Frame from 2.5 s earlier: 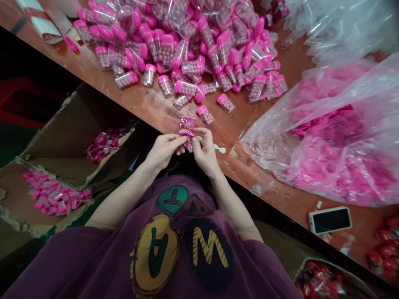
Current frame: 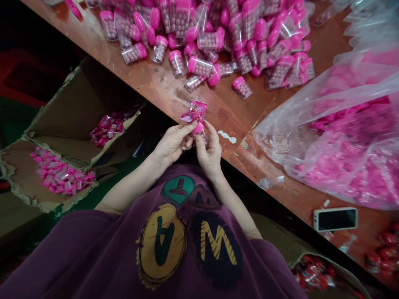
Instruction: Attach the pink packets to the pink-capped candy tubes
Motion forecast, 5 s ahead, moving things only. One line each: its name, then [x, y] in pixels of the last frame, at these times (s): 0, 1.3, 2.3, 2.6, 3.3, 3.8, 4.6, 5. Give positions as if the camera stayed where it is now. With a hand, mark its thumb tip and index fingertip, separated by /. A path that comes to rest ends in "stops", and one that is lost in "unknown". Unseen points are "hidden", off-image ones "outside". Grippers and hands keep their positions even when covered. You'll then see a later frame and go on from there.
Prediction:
pink printed packet sleeve: [189, 117] [187, 118] [190, 124] [192, 120] [192, 128] [193, 127] [191, 124] [189, 124]
pink-capped candy tube: [198, 130] [197, 135] [202, 134] [199, 135] [203, 140] [202, 141] stops
left hand: [202, 117]/[196, 131] [190, 113]/[186, 129] [204, 127]/[199, 136] [206, 130]/[199, 139] [200, 130]/[192, 127] [198, 132]/[193, 133] [205, 133]/[201, 141] [202, 129]/[200, 137]
right hand: [196, 134]/[201, 121] [203, 131]/[200, 125] [198, 138]/[203, 124] [203, 136]/[200, 124] [207, 143]/[205, 130] [208, 143]/[205, 132] [204, 143]/[208, 127] [199, 145]/[204, 129]

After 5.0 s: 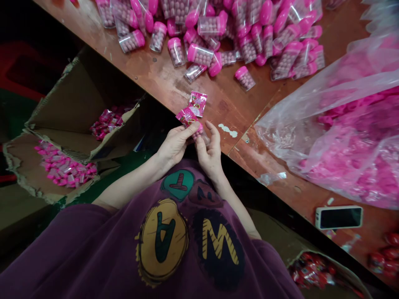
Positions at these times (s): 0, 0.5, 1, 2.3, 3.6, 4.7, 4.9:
pink printed packet sleeve: [188, 116] [195, 116] [200, 123] [240, 104] stops
pink-capped candy tube: [198, 133] [199, 131] [205, 132] [240, 105] stops
pink printed packet sleeve: hidden hidden hidden hidden [209, 116] [202, 101] [202, 99]
pink-capped candy tube: [245, 79] [245, 79] [245, 79] [245, 79] [245, 79] [245, 78] [249, 70]
left hand: [201, 121]/[198, 129] [206, 129]/[202, 139] [205, 126]/[202, 134] [192, 103]/[192, 114] [216, 119]/[206, 128] [201, 91]/[192, 105] [199, 92]/[192, 105]
right hand: [197, 137]/[204, 121] [203, 133]/[204, 123] [201, 137]/[206, 123] [199, 114]/[194, 109] [214, 118]/[210, 123] [244, 78]/[247, 77] [244, 75]/[247, 74]

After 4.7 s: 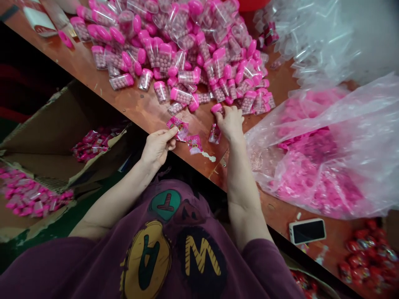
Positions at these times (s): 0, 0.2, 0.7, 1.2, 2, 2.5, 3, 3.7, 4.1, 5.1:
pink printed packet sleeve: [182, 133] [182, 130] [185, 138] [190, 143] [178, 143] [181, 142] [187, 147] [191, 153] [226, 138] [231, 139]
pink-capped candy tube: [218, 111] [220, 107] [196, 151] [192, 158] [190, 158] [189, 158] [191, 157] [192, 157] [226, 139] [231, 139]
pink printed packet sleeve: [195, 145] [195, 145] [195, 145] [195, 145] [195, 145] [195, 145] [195, 145] [195, 145] [195, 145] [178, 149]
left hand: [181, 125]/[173, 135] [179, 125]/[173, 136] [182, 134]/[178, 144] [186, 141]/[182, 153] [192, 156]/[188, 158] [193, 154]/[188, 162] [197, 155]/[192, 161] [199, 161]/[191, 173] [189, 155]/[184, 168] [182, 152]/[177, 162]
right hand: [217, 111]/[220, 110] [217, 110]/[220, 109] [192, 151]/[195, 148] [192, 156]/[192, 151] [184, 164]/[189, 148] [186, 163]/[189, 149] [185, 163]/[189, 148] [196, 163]/[191, 147] [202, 152]/[218, 138] [191, 103]/[194, 93]

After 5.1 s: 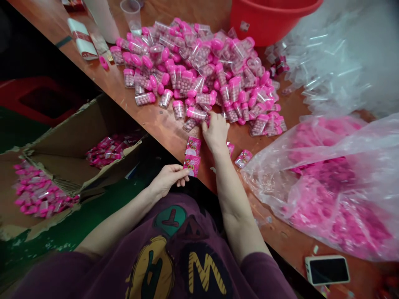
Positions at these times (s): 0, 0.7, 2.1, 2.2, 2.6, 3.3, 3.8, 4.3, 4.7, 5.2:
pink printed packet sleeve: [191, 166] [207, 168] [207, 186] [207, 186] [209, 186] [204, 184] [204, 186] [201, 181] [200, 179] [197, 178]
pink-capped candy tube: [207, 119] [212, 183] [222, 190] [222, 189] [223, 191] [221, 188] [222, 188] [222, 186] [213, 188] [205, 186]
left hand: [194, 170]/[188, 178] [207, 170]/[205, 173] [209, 183]/[202, 187] [210, 183]/[203, 187] [210, 184]/[205, 188] [206, 177]/[202, 182] [201, 174]/[200, 179] [199, 170]/[196, 177] [198, 166]/[193, 176] [199, 169]/[197, 177]
right hand: [204, 122]/[207, 114] [205, 185]/[210, 168] [207, 182]/[212, 175] [207, 182]/[213, 175] [209, 181]/[214, 176] [208, 180]/[212, 174] [210, 180]/[212, 175] [218, 180]/[213, 169] [207, 185]/[213, 172] [200, 185]/[208, 172]

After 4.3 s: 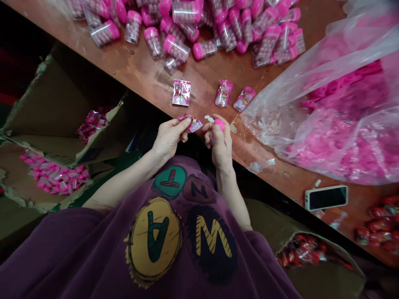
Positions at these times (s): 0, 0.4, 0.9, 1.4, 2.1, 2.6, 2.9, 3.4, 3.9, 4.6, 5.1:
pink printed packet sleeve: [193, 124] [190, 120] [188, 120] [188, 117] [188, 120] [189, 119] [193, 118] [189, 118] [192, 120] [194, 125] [227, 94]
pink-capped candy tube: [219, 126] [208, 130] [199, 131] [198, 135] [198, 135] [197, 139] [198, 136] [196, 136] [198, 134] [196, 133] [228, 99]
left hand: [193, 118]/[190, 126] [190, 112]/[186, 126] [192, 116]/[191, 126] [197, 117]/[193, 134] [200, 123]/[194, 135] [202, 127]/[196, 135] [204, 127]/[199, 135] [200, 123]/[194, 134] [201, 123]/[197, 136] [199, 123]/[195, 135] [197, 119]/[201, 125]
right hand: [215, 123]/[209, 115] [202, 131]/[209, 118] [196, 133]/[204, 119] [201, 131]/[202, 122] [193, 138]/[198, 125] [196, 138]/[201, 123] [194, 138]/[202, 122] [196, 137]/[198, 123] [199, 132]/[200, 119] [200, 131]/[199, 122] [231, 107]/[234, 98]

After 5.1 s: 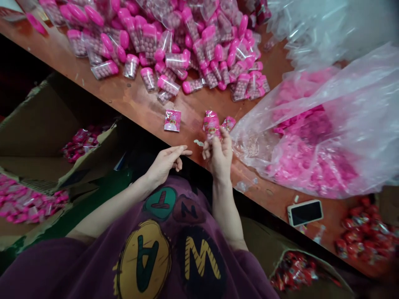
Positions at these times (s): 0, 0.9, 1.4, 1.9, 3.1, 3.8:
pink-capped candy tube: [212, 129] [218, 121] stops
pink printed packet sleeve: hidden [175, 117] [168, 138] [177, 141] stops
left hand: [186, 145]/[189, 149] [164, 131]/[167, 134] [169, 132]/[168, 142] [176, 141]/[176, 146] [178, 142]/[175, 150] [179, 142]/[175, 149]
right hand: [215, 136]/[217, 126] [175, 128]/[173, 128] [175, 146]/[170, 144] [175, 144]/[178, 145] [178, 144]/[176, 150] [178, 144]/[178, 152]

